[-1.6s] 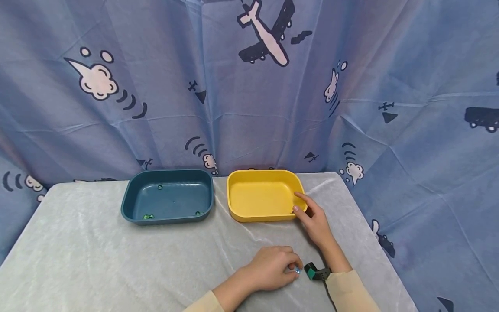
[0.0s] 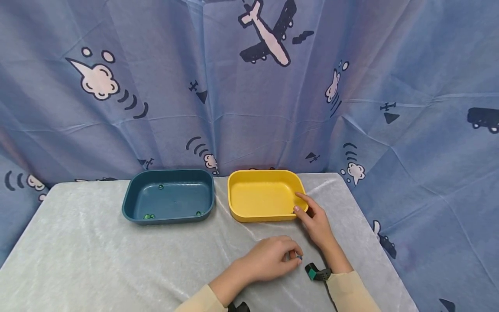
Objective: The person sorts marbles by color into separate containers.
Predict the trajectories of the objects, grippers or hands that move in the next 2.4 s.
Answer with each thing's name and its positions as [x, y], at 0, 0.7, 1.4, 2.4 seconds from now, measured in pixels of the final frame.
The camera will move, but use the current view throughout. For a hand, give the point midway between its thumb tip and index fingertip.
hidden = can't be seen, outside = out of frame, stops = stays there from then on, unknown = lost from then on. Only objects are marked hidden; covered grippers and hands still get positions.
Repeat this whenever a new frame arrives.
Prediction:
blue glass marble: [300, 257] [296, 237] [280, 212] [261, 193]
left hand: [309, 259] [306, 239] [290, 215] [272, 197]

